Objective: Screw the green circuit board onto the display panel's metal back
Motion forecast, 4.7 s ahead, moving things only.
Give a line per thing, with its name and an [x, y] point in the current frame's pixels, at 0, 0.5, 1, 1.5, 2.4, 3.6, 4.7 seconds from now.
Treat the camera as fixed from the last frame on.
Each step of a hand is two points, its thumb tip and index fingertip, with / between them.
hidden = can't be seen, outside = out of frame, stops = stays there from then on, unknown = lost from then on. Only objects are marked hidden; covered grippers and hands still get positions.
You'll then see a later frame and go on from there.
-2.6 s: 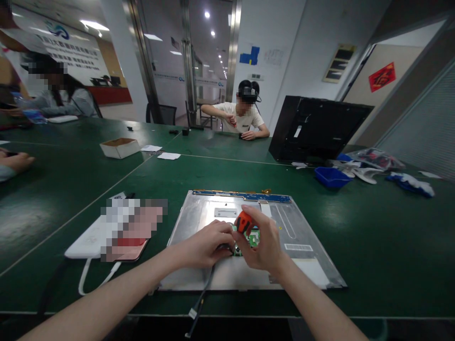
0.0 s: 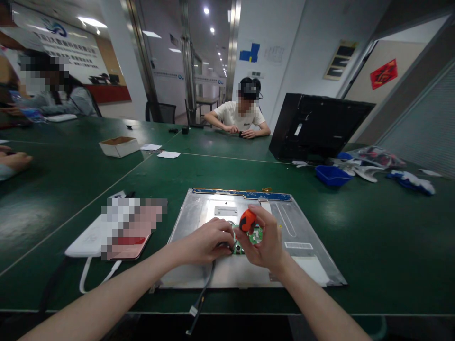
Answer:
orange and black screwdriver: [247, 223] [245, 221] [244, 221] [252, 221] hidden [283, 210] [282, 212]
left hand: [229, 252]/[233, 251] [231, 250]/[234, 252] [231, 249]/[237, 250] [227, 247]/[234, 249] [235, 212]/[235, 209] [262, 220]/[266, 222] [269, 227]/[272, 230]
right hand: [239, 230]/[248, 206] [235, 231]/[245, 207] [238, 231]/[245, 208] [244, 227]/[260, 206] unknown

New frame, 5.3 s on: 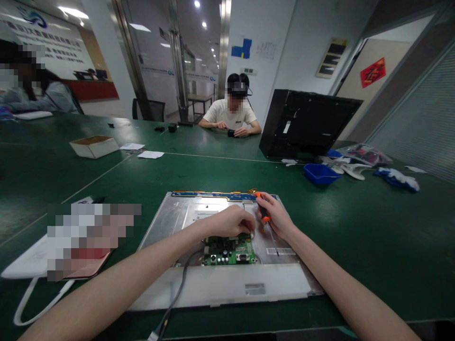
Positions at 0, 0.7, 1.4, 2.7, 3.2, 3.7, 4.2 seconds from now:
orange and black screwdriver: [264, 215] [263, 215] [264, 216] [266, 206] [265, 205] [264, 205] [262, 203]
right hand: [256, 199]/[253, 196] [256, 199]/[253, 196] [255, 199]/[254, 196] [260, 207]/[270, 185] [260, 208]/[271, 185] [258, 209]/[269, 187] [258, 211]/[268, 185]

